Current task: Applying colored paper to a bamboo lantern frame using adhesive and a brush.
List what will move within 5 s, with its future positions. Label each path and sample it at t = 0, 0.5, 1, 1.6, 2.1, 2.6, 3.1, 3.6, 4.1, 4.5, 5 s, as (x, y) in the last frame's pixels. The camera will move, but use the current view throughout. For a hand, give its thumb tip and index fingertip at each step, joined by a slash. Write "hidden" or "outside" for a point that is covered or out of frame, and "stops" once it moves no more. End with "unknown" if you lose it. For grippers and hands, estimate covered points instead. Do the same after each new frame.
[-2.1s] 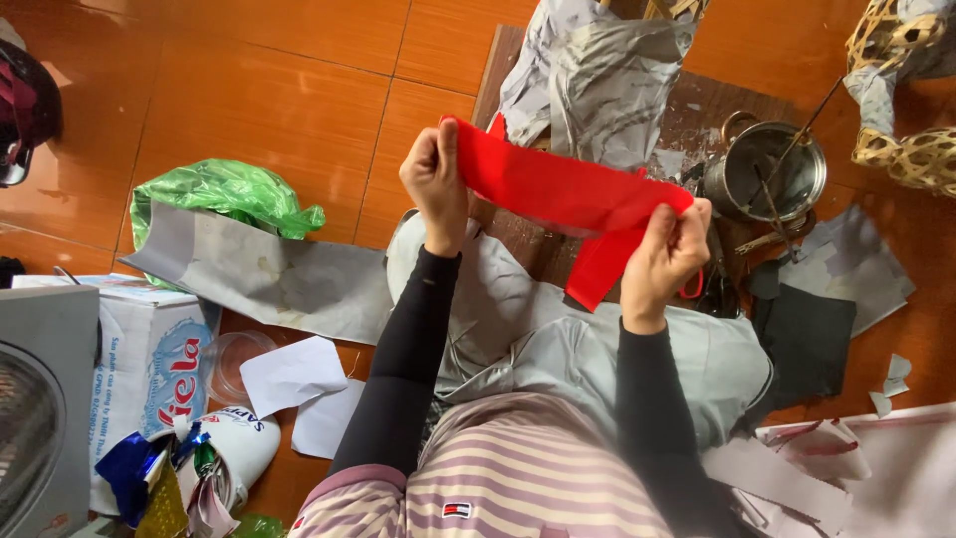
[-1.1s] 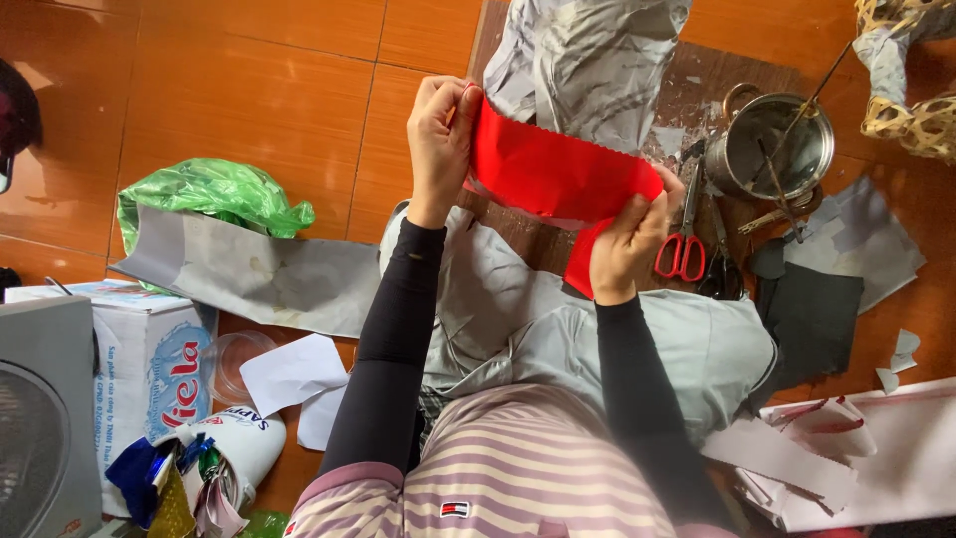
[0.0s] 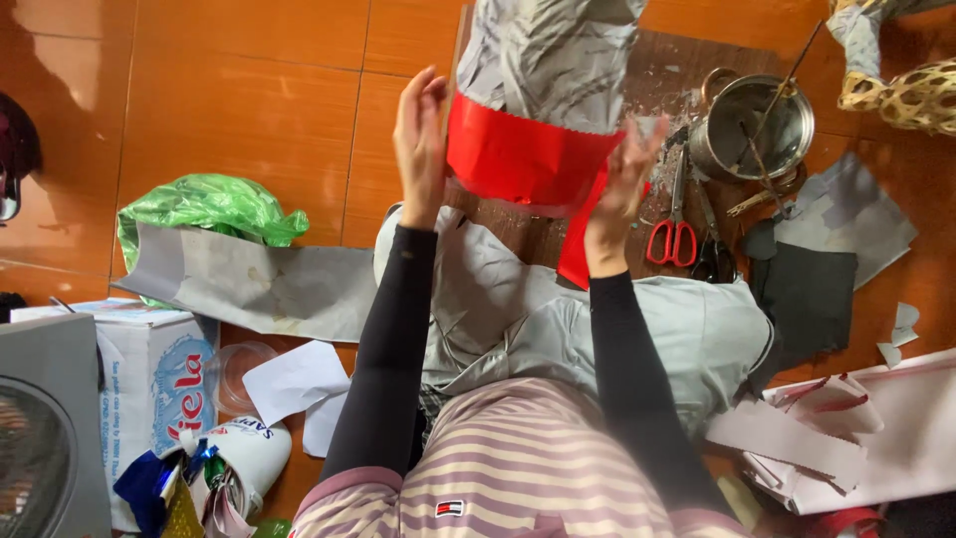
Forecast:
stack of red paper strips with white backs: (583, 236) (583, 236) (597, 220) (582, 236) (652, 242) (583, 248) (610, 237) (615, 214) (618, 209) (615, 209) (603, 218)
wooden glue brush: (760, 166) (760, 166) (760, 166) (760, 166) (760, 166) (762, 156) (699, 176) (632, 196) (636, 286) (643, 272) (630, 189)
left hand: (425, 93)/(432, 70) (439, 131)/(461, 90) (542, 258)/(543, 249) (586, 246)/(585, 234) (620, 278)/(617, 240) (575, 260)/(569, 242) (579, 246)/(578, 242) (584, 255)/(596, 251) (583, 237)/(600, 235) (581, 237)/(599, 238) (572, 249)/(589, 252)
right hand: (644, 166)/(666, 119) (583, 197)/(612, 136) (594, 250)/(610, 227) (596, 267)/(596, 224) (665, 237)/(672, 233) (759, 198)/(770, 174) (724, 263)/(720, 252) (644, 251)/(637, 223) (648, 341)/(645, 324) (654, 332)/(651, 303) (627, 239)/(626, 220)

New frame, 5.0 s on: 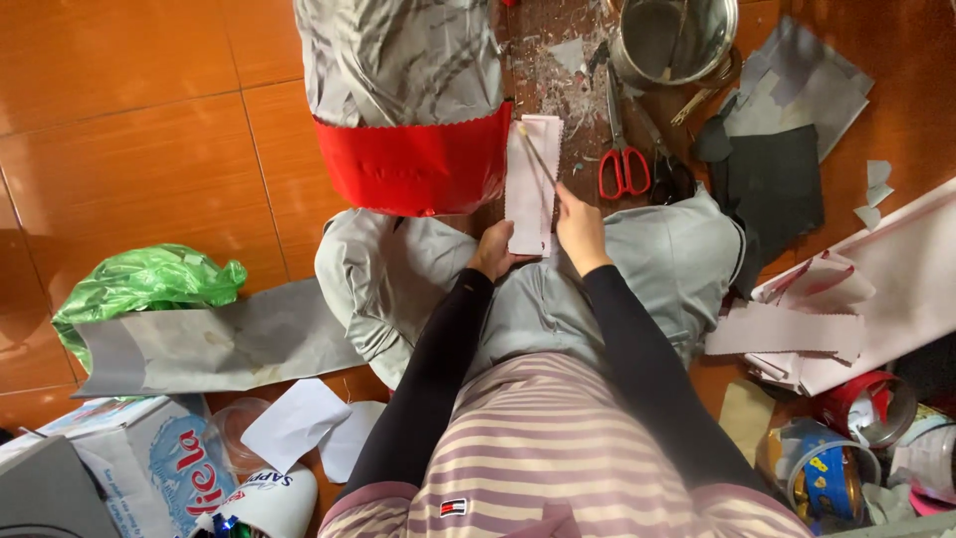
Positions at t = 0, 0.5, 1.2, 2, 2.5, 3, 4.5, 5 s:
red paper strip: hidden hidden hidden (518, 227) (515, 258) (399, 111) (416, 111) (410, 118)
stack of red paper strips with white backs: (532, 185) (544, 189) (540, 194) (535, 182) (476, 256) stops
wooden glue brush: (538, 157) (559, 166) (558, 165) (693, 78) stops
left hand: (515, 221)/(534, 218) (517, 222)/(538, 220) (518, 228)/(536, 225) (506, 226)/(524, 227) (497, 267)/(495, 250) (294, 119)/(238, 80) (340, 117)/(333, 66) (330, 123)/(331, 72)
right hand: (561, 201)/(555, 181) (589, 210)/(582, 185) (589, 215)/(579, 185) (550, 236)/(522, 234) (548, 237)/(533, 214) (552, 91)/(536, 116) (540, 149)/(568, 64) (520, 138)/(525, 73)

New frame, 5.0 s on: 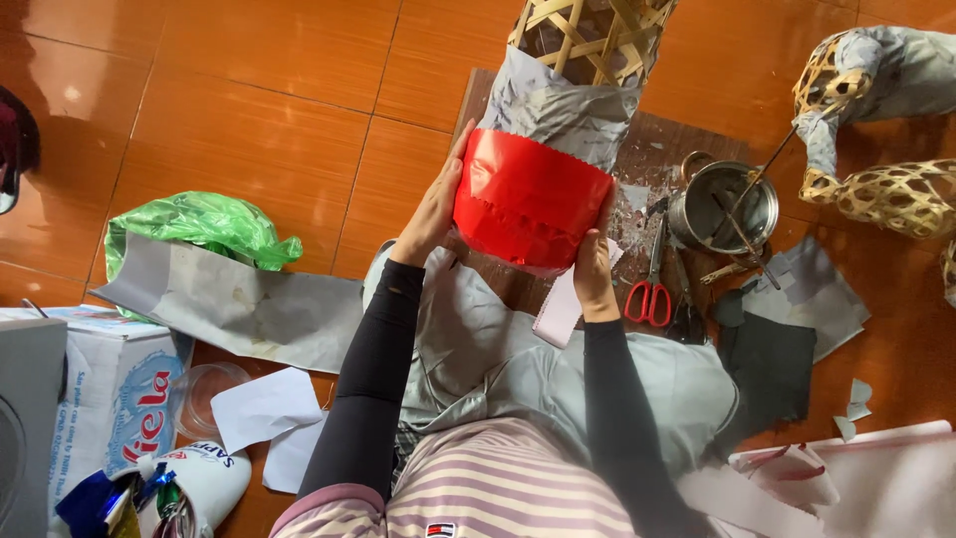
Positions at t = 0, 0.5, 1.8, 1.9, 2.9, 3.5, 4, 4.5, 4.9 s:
stack of red paper strips with white backs: (565, 300) (574, 281) (576, 278) (578, 275) (588, 267) (580, 266) (573, 280) (571, 281) (589, 268)
wooden glue brush: (745, 241) (745, 241) (701, 248) (679, 262) (588, 335) (603, 256) (668, 254) (754, 251) (754, 251)
left hand: (457, 161)/(471, 126) (484, 278)/(491, 276) (543, 302)/(551, 297) (544, 300)/(551, 300) (546, 286)/(563, 288) (544, 289)/(560, 291) (541, 298)/(556, 300) (536, 298)/(553, 303) (550, 317)/(551, 294)
right hand: (595, 230)/(613, 184) (550, 311)/(554, 306) (682, 304)/(674, 295) (664, 312)/(655, 303) (592, 394)/(590, 379) (591, 313)/(590, 283) (623, 303)/(623, 279) (577, 325)/(564, 314) (569, 318)/(572, 309)

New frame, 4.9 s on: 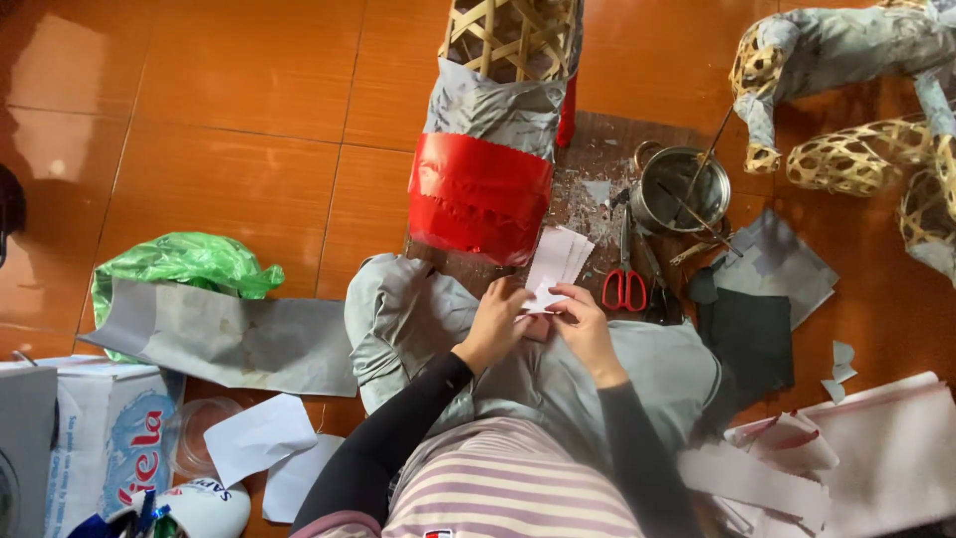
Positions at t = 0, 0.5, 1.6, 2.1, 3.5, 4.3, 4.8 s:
red paper strip: (544, 294) (516, 220) (500, 152) stops
stack of red paper strips with white backs: (559, 263) (544, 295) (544, 295) (544, 295) (555, 281) (558, 270) (567, 269)
wooden glue brush: (699, 218) (699, 218) (699, 218) (699, 218) (656, 227) (565, 244) (563, 332)
left hand: (528, 315)/(527, 293) (440, 210)/(433, 202) (425, 151)/(445, 130) (422, 154)/(442, 130) (523, 312)/(514, 303) (524, 299)/(519, 308) (533, 300)/(533, 292)
right hand: (547, 315)/(549, 305) (604, 231)/(592, 225) (572, 167)/(545, 154) (573, 193)/(569, 148) (650, 278)/(641, 267) (583, 297)/(578, 273) (587, 377)/(583, 362)

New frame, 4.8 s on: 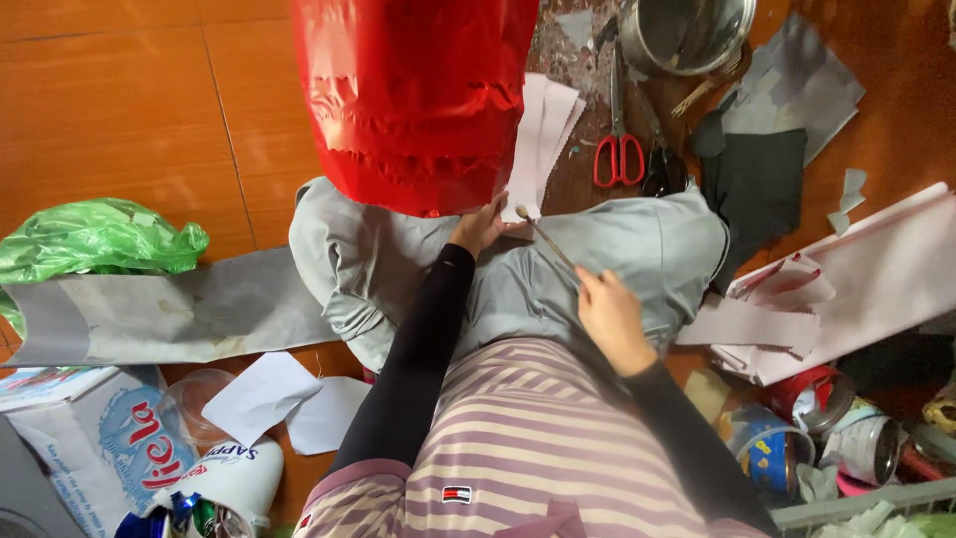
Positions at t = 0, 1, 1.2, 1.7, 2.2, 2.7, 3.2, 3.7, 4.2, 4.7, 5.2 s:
red paper strip: hidden hidden hidden hidden hidden (534, 245) (550, 306) hidden outside outside outside
stack of red paper strips with white backs: (539, 146) (528, 163) (529, 163) (528, 171) (543, 172) (556, 164) (534, 254) stops
wooden glue brush: (550, 242) (546, 141) (554, 146) (701, 75) (735, 69) stops
left hand: (506, 192)/(505, 182) (501, 205)/(517, 203) (501, 207)/(517, 205) (500, 207)/(517, 203) (508, 203)/(521, 200) (524, 243)/(519, 218) (484, 280)/(490, 262) outside outside outside outside
right hand: (582, 284)/(576, 267) (558, 188)/(558, 167) (567, 192)/(567, 173) (680, 123)/(704, 85) (532, 244)/(523, 237) (548, 236)/(553, 232) (584, 205)/(581, 190) outside outside outside outside

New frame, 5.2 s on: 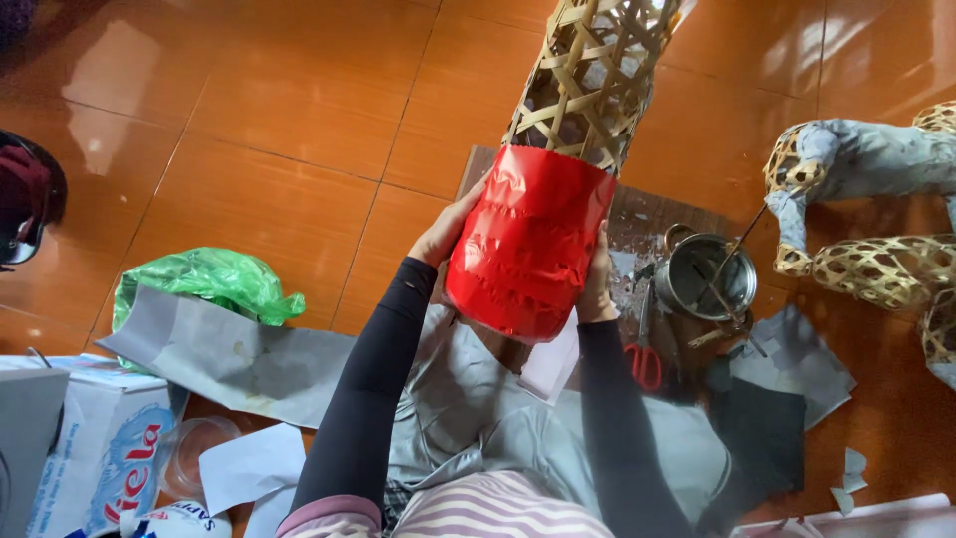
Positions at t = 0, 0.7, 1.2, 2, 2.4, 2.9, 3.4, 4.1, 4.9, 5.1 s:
stack of red paper strips with white backs: (553, 359) (563, 334) (571, 346) (575, 348) (576, 332) (569, 332) (582, 325) (572, 326) (579, 341) (580, 344)
wooden glue brush: (730, 312) (730, 312) (730, 312) (695, 303) (606, 348) (579, 379) (552, 411) (580, 310) (706, 311) (706, 311)
left hand: (479, 185)/(497, 171) (503, 379)/(508, 377) (531, 375)/(543, 379) (532, 381)/(550, 365) (538, 361)/(553, 347) (532, 363)/(538, 367) (541, 348)/(553, 350) (534, 355)/(539, 359) (536, 369)/(546, 371) (541, 386)/(546, 377)
right hand: (606, 225)/(577, 205) (547, 366)/(551, 360) (612, 346)/(617, 339) (709, 339)/(703, 331) (629, 396)/(617, 391) (582, 387)/(579, 359) (572, 470)/(567, 446) (581, 361)/(583, 333) (556, 399)/(547, 388) (553, 392)/(548, 386)

